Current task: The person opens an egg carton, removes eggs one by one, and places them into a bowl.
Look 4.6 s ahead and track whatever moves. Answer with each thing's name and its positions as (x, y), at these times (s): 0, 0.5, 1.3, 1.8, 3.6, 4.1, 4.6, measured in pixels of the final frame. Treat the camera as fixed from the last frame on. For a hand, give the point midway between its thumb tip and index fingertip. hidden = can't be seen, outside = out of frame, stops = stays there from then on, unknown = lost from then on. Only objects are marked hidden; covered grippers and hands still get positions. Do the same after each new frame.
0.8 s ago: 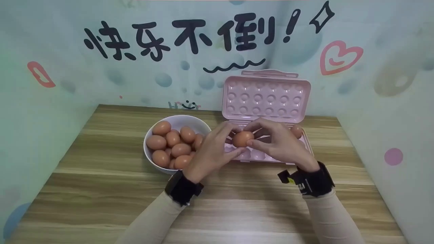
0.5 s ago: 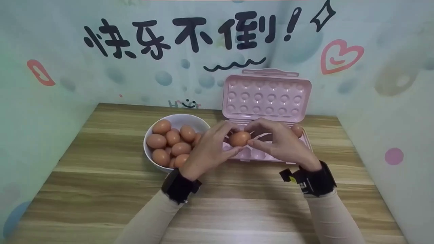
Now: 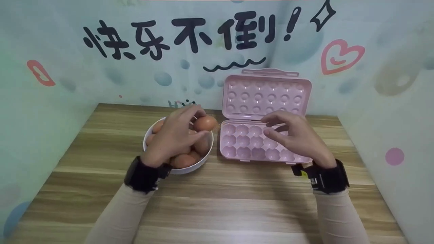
brown egg: (205, 123) (178, 120) stops
brown egg: (296, 132) (296, 132) (296, 132) (296, 132) (295, 130) (295, 130) (279, 123)
left hand: (205, 120) (180, 116) (183, 117) (214, 128) (241, 150) (240, 148) (240, 140)
right hand: (261, 123) (269, 123) (281, 117) (292, 117) (292, 131) (291, 129) (277, 119)

